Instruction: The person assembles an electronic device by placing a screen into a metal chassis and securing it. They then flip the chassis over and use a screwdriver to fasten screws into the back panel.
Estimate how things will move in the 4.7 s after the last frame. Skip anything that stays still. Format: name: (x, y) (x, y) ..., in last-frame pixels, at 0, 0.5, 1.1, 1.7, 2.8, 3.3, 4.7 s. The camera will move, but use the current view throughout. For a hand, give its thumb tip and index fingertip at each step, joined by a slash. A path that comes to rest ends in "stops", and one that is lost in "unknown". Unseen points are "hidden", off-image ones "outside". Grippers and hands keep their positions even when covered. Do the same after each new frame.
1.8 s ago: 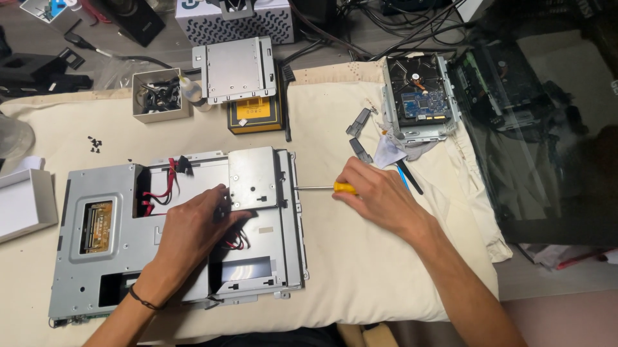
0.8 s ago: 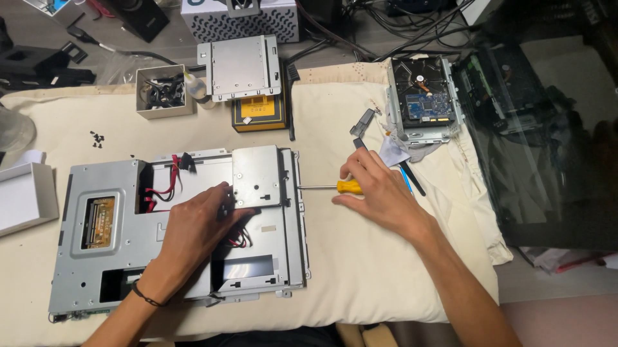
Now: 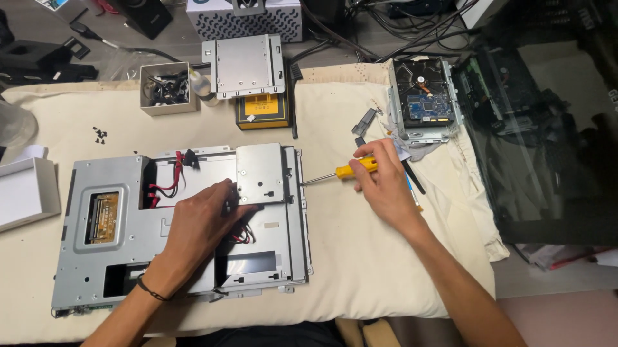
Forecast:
right hand: (355, 162)/(359, 157) (359, 166)/(368, 166) (356, 162)/(364, 164) (354, 173)/(362, 159) (353, 183)/(364, 159) (352, 174)/(358, 166) (350, 175)/(357, 164)

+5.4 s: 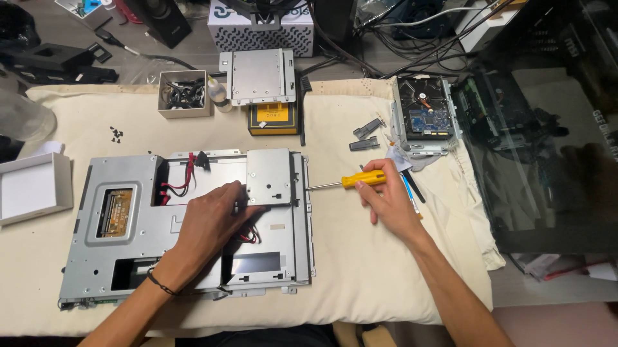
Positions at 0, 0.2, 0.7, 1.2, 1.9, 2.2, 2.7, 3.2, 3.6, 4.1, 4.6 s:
yellow-handled screwdriver: (350, 181) (349, 185) (349, 184) (349, 186) (367, 191) (270, 192) (127, 131) (104, 123) (125, 131) (133, 142) (131, 208)
small black screw: (150, 152) (150, 152) (150, 152) (150, 152) (150, 152) (150, 152) (150, 152) (150, 152) (150, 152) (144, 158) (139, 228)
left hand: (261, 209)/(240, 205) (260, 209)/(240, 205) (261, 211)/(242, 207) (259, 210)/(243, 206) (203, 206)/(192, 207) (99, 222)/(95, 215) (80, 262)/(82, 240) (90, 290)/(89, 260) (99, 301)/(90, 267) (73, 274)/(78, 251) (67, 258)/(94, 230)
right hand: (356, 183)/(364, 171) (358, 183)/(363, 178) (349, 192)/(364, 175) (350, 184)/(357, 185) (375, 190)/(377, 193) (284, 202)/(281, 185) (132, 132)/(138, 119) (104, 127)/(110, 114) (122, 121)/(134, 121) (132, 129)/(143, 128) (137, 190)/(146, 185)

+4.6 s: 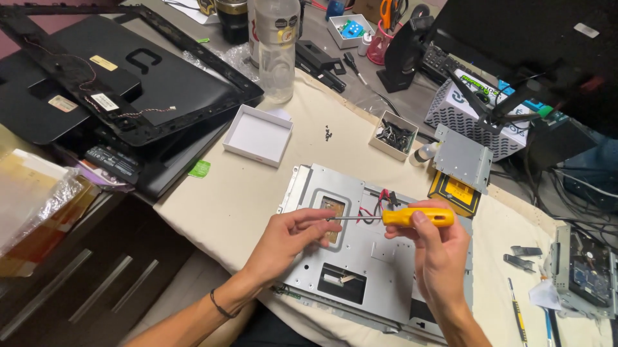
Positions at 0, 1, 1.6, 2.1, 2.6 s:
yellow-handled screwdriver: (391, 218) (394, 247) (392, 250) (380, 255) (351, 257)
small black screw: (328, 219) (332, 236) (331, 238) (322, 234) (312, 218)
left hand: (328, 225)/(338, 212) (329, 244)/(329, 214) (323, 241)/(324, 210) (319, 236)/(321, 213) (290, 229)/(279, 190)
right hand: (418, 213)/(412, 209) (419, 249)/(416, 240) (417, 251)/(413, 243) (391, 267)/(406, 252) (364, 270)/(370, 267)

